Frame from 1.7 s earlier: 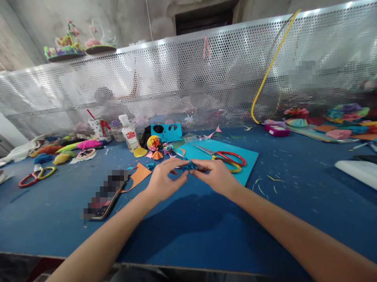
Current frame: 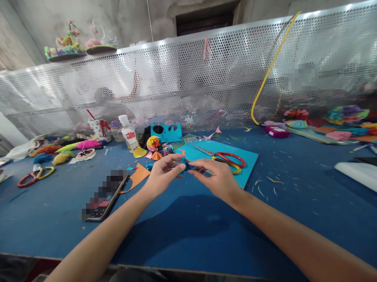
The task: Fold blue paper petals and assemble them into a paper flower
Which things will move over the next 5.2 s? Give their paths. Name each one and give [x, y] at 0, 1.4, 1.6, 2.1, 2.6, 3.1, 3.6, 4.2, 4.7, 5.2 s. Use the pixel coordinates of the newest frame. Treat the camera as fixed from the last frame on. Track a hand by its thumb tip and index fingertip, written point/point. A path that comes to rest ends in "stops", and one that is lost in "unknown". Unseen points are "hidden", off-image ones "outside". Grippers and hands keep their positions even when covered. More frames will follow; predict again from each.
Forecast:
folded blue paper flower: [187, 164] [180, 187] [179, 182] [182, 175] [189, 165] [189, 166] [187, 178] [187, 175] [189, 177] [193, 182]
small blue paper petal: [149, 167] hidden hidden hidden [175, 162] [182, 168] hidden hidden hidden hidden
left hand: [184, 165]/[186, 156] [158, 159]/[156, 155] [153, 163]/[152, 160] [159, 162]/[155, 161] [175, 162]/[173, 163] [184, 170]/[187, 169] [185, 175]/[187, 176] [185, 169]/[182, 162] [186, 173]/[187, 167] [187, 178]/[194, 170]
right hand: [191, 171]/[187, 165] [187, 186]/[184, 186] [186, 184]/[185, 183] [188, 177]/[188, 175] [193, 166]/[193, 163] [192, 166]/[191, 163] [189, 171]/[188, 175] [191, 168]/[190, 173] [192, 171]/[190, 172] [192, 174]/[192, 175]

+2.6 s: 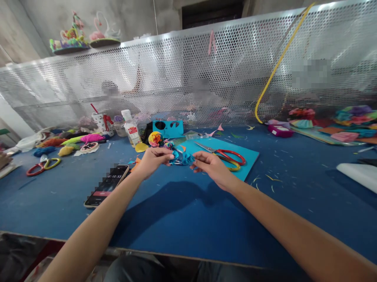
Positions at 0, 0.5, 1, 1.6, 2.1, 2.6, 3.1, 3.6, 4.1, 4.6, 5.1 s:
folded blue paper flower: [188, 159] [188, 161] [186, 172] [186, 169] [187, 171] [191, 176] [191, 172] [192, 175] stops
small blue paper petal: [175, 156] [181, 161] hidden hidden hidden hidden hidden hidden hidden hidden hidden
left hand: [174, 156]/[173, 157] [183, 164]/[186, 163] [184, 169]/[186, 170] [184, 163]/[181, 157] [185, 167]/[186, 162] [186, 172]/[193, 164] [184, 169]/[190, 158] [188, 172]/[191, 163] [188, 175]/[189, 176] [188, 172]/[183, 181] [188, 172]/[184, 182]
right hand: [192, 161]/[193, 158] [192, 160]/[191, 157] [188, 165]/[187, 168] [190, 162]/[189, 167] [191, 165]/[189, 166] [191, 168]/[191, 169] [190, 166]/[188, 164] [191, 165]/[190, 168] stops

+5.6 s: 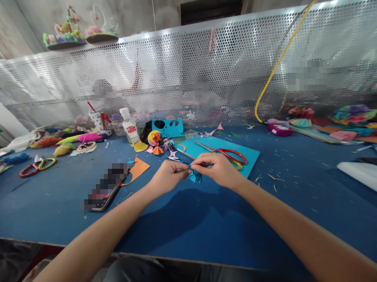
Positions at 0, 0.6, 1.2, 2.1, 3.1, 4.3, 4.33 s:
folded blue paper flower: [195, 175] [192, 174] [193, 174] [193, 176] [191, 173] [189, 163] [189, 163]
left hand: [191, 171]/[188, 181] [188, 167]/[182, 180] [190, 168]/[190, 176] [192, 173]/[187, 173] [194, 175]/[189, 173] [189, 165]/[187, 162] [189, 165]/[187, 162]
right hand: [193, 166]/[191, 168] [194, 166]/[192, 168] [198, 167]/[197, 172] [193, 169]/[193, 175] [196, 170]/[193, 176] [196, 168]/[192, 159] [196, 168]/[192, 158]

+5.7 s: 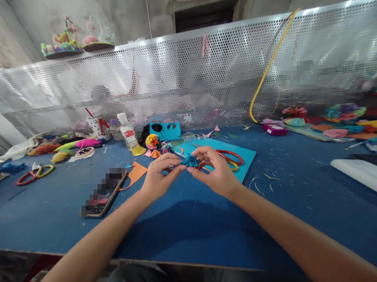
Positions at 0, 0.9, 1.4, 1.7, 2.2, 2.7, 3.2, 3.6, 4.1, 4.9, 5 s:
left hand: [183, 167]/[184, 167] [184, 165]/[187, 167] [183, 167]/[190, 169] [181, 165]/[191, 164] [182, 169]/[183, 167] [190, 173]/[185, 168] [185, 168]/[186, 164] [183, 165]/[183, 159] [185, 168]/[185, 167] [184, 170]/[185, 170] [184, 170]/[185, 170]
right hand: [189, 168]/[193, 156] [188, 167]/[191, 158] [188, 166]/[191, 156] [188, 168]/[190, 158] [188, 169]/[189, 158] [189, 171]/[190, 163] [188, 170]/[193, 163] [188, 170]/[195, 163] [189, 169]/[195, 163] [191, 167]/[188, 168] [191, 168]/[189, 169]

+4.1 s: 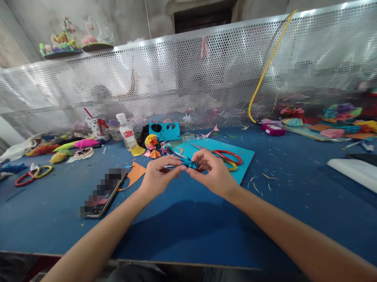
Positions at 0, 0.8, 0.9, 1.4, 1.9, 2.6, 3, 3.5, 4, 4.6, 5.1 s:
folded blue paper flower: [190, 164] [186, 168] [186, 168] [187, 167] [187, 167] [185, 168] [185, 168] [183, 170] [184, 170] [182, 161] [189, 163]
left hand: [184, 168]/[184, 167] [183, 170]/[184, 170] [183, 170]/[184, 170] [183, 169]/[187, 168] [183, 168]/[188, 169] [183, 171]/[184, 172] [182, 169]/[186, 170] [184, 175]/[181, 176] [184, 175]/[182, 175] [185, 169]/[179, 166] [181, 168]/[189, 165]
right hand: [188, 169]/[194, 163] [190, 167]/[187, 168] [190, 168]/[188, 169] [191, 166]/[190, 169] [190, 167]/[188, 172] [189, 170]/[186, 172] [190, 170]/[187, 170] [186, 174]/[184, 177] [188, 176]/[187, 175] [191, 162]/[185, 159] [191, 159]/[187, 155]

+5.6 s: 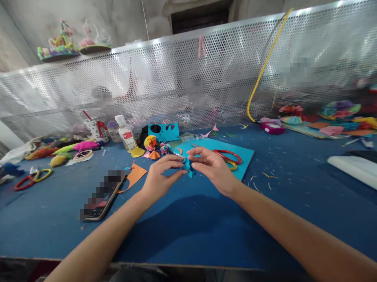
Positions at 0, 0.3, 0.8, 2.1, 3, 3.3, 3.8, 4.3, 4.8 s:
folded blue paper flower: [188, 166] [188, 167] [186, 171] [191, 173] [189, 177] [190, 178] [187, 177] [187, 175] [186, 172]
right hand: [192, 164]/[188, 154] [190, 163]/[189, 156] [186, 168]/[187, 168] [188, 163]/[188, 168] [187, 166]/[186, 170] [187, 167]/[187, 171] [186, 169]/[186, 174] [188, 170]/[187, 174] [188, 168]/[190, 171]

